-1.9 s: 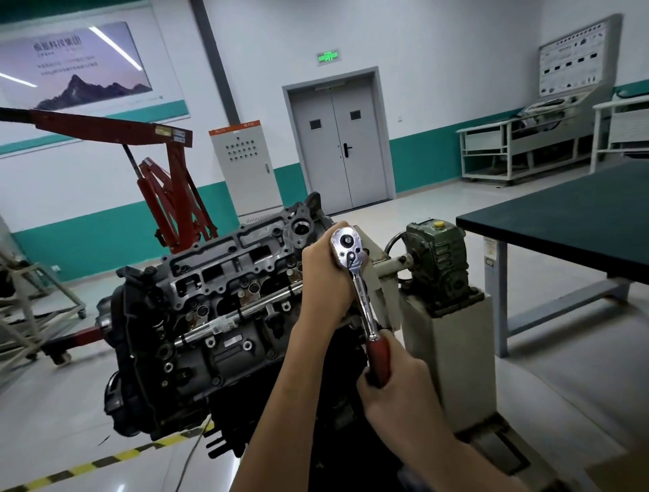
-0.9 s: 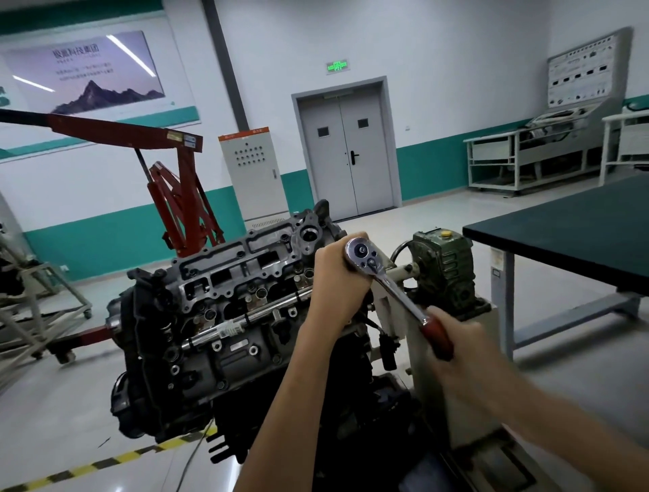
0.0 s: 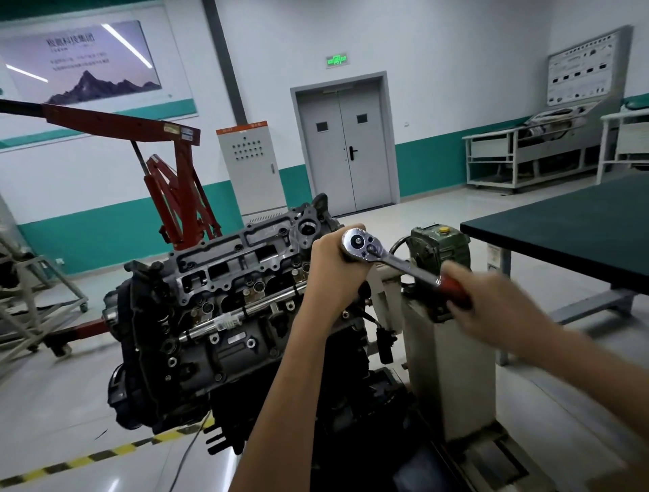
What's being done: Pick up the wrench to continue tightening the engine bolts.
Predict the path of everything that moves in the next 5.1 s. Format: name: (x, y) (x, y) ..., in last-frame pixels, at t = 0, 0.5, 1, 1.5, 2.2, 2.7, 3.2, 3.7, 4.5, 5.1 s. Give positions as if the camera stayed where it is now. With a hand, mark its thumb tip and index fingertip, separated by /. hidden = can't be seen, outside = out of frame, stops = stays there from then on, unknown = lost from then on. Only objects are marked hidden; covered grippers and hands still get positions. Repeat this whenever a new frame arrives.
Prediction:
red-handled ratchet wrench: (407, 269) (384, 303) (411, 248) (389, 304) (367, 308) (406, 259) (387, 300) (403, 275) (406, 276) (407, 256)
left hand: (367, 256)/(361, 264) (368, 253)/(371, 257) (377, 255)/(377, 258) (371, 262)/(374, 259) (367, 251)/(364, 252) (372, 254)/(373, 257) (360, 260)/(365, 260) (373, 259)/(372, 254) stops
right hand: (447, 312)/(436, 286) (383, 370)/(382, 364) (463, 264)/(451, 241) (398, 372)/(390, 349) (352, 380)/(356, 364) (456, 290)/(443, 266) (401, 365)/(396, 342) (435, 323)/(429, 301) (439, 320)/(432, 295) (460, 278)/(451, 255)

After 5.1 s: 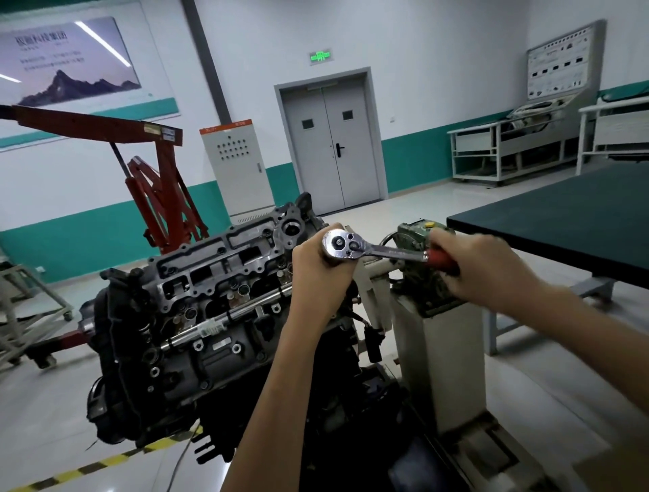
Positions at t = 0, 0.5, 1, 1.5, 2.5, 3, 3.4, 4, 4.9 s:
red-handled ratchet wrench: (390, 254) (361, 308) (396, 250) (368, 300) (387, 271) (373, 296) (396, 257) (360, 303) (360, 307)
left hand: (353, 251)/(359, 255) (360, 249)/(350, 257) (360, 251)/(356, 257) (347, 259)/(349, 255) (347, 258)/(351, 259) (352, 256)/(350, 254) (359, 253)/(357, 259) (355, 251)/(346, 252) (357, 248)/(351, 251)
right hand: (443, 274)/(434, 251) (354, 383)/(356, 375) (444, 269)/(432, 248) (379, 372)/(370, 347) (423, 310)/(413, 292) (384, 360)/(386, 342) (443, 284)/(430, 263) (355, 375)/(360, 364) (357, 381)/(361, 371)

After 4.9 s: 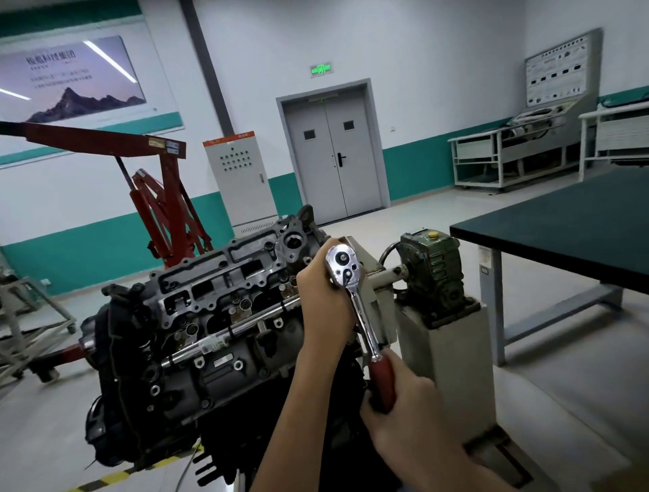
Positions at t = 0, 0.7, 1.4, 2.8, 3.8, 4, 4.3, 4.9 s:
red-handled ratchet wrench: (364, 325) (397, 282) (398, 251) (359, 328) (381, 307) (394, 257) (384, 302) (396, 252)
left hand: (359, 263)/(353, 267) (362, 266)/(358, 269) (363, 266)/(361, 272) (354, 264)/(346, 270) (349, 278)/(354, 273) (361, 270)/(357, 272) (359, 273)/(353, 265) (364, 270)/(363, 264)
right hand: (361, 401)/(366, 392) (434, 319)/(421, 299) (452, 253)/(440, 240) (351, 403)/(354, 390) (406, 363)/(402, 341) (449, 262)/(437, 245) (406, 358)/(402, 334) (451, 259)/(438, 241)

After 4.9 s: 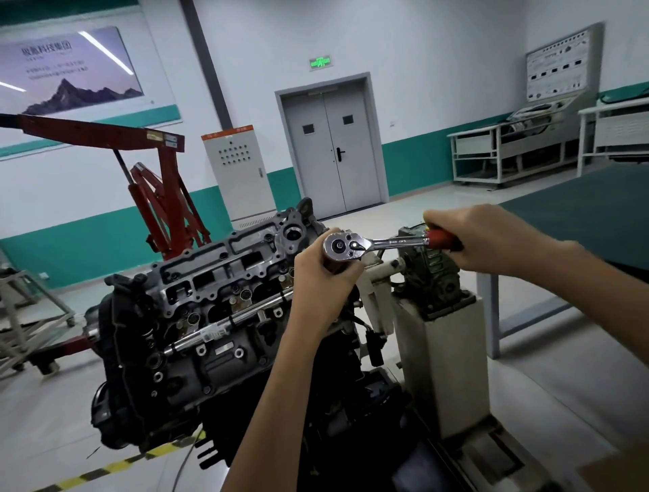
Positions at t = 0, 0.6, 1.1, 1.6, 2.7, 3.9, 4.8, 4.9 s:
red-handled ratchet wrench: (392, 242) (377, 295) (388, 280) (395, 260) (395, 264) (367, 303) (381, 296) (395, 274)
left hand: (362, 259)/(360, 254) (356, 265)/(351, 264) (369, 261)/(358, 255) (365, 263)/(364, 260) (360, 264)/(355, 261) (351, 265)/(348, 265) (356, 263)/(355, 265) (362, 262)/(360, 265)
right hand: (445, 250)/(433, 232) (400, 352)/(394, 334) (415, 330)/(406, 309) (442, 282)/(431, 264) (436, 292)/(425, 275) (384, 368)/(380, 343) (403, 357)/(394, 333) (437, 313)/(422, 292)

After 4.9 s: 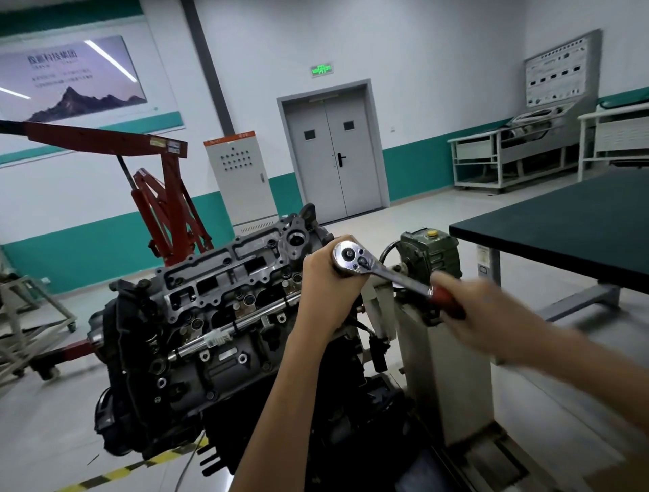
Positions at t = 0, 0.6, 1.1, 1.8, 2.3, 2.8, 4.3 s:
red-handled ratchet wrench: (400, 280) (365, 313) (394, 260) (399, 261) (364, 321) (400, 253) (392, 284)
left hand: (366, 268)/(364, 271) (357, 271)/(353, 262) (361, 268)/(358, 265) (367, 266)/(359, 270) (363, 270)/(358, 270) (368, 268)/(373, 262) (353, 268)/(356, 272)
right hand: (441, 319)/(426, 298) (365, 387)/(367, 377) (444, 279)/(433, 260) (453, 279)/(440, 259) (352, 394)/(357, 382) (450, 262)/(437, 248) (433, 329)/(418, 301)

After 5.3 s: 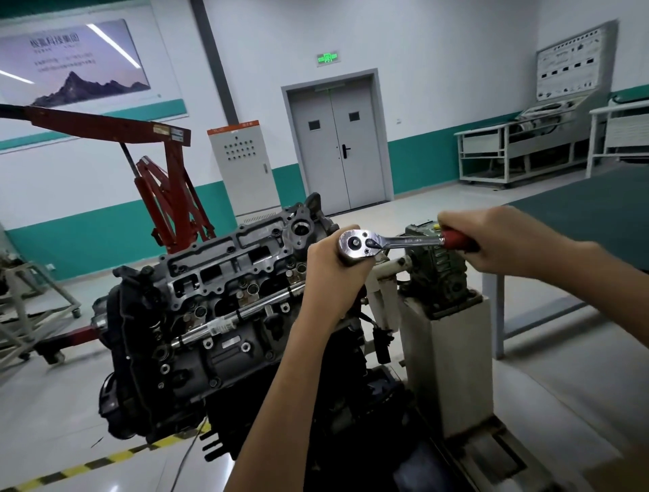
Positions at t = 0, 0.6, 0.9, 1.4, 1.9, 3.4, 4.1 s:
red-handled ratchet wrench: (408, 241) (389, 291) (401, 237) (381, 302) (402, 269) (405, 243) (401, 270)
left hand: (376, 253)/(370, 259) (359, 258)/(361, 258) (364, 255)/(360, 254) (362, 258)/(363, 258) (363, 255)/(362, 254) (369, 258)/(365, 257) (358, 257)/(363, 264)
right hand: (463, 255)/(447, 237) (411, 357)/(404, 329) (455, 245)/(443, 232) (391, 369)/(389, 349) (438, 309)/(429, 288) (462, 255)/(447, 236) (439, 314)/(420, 293)

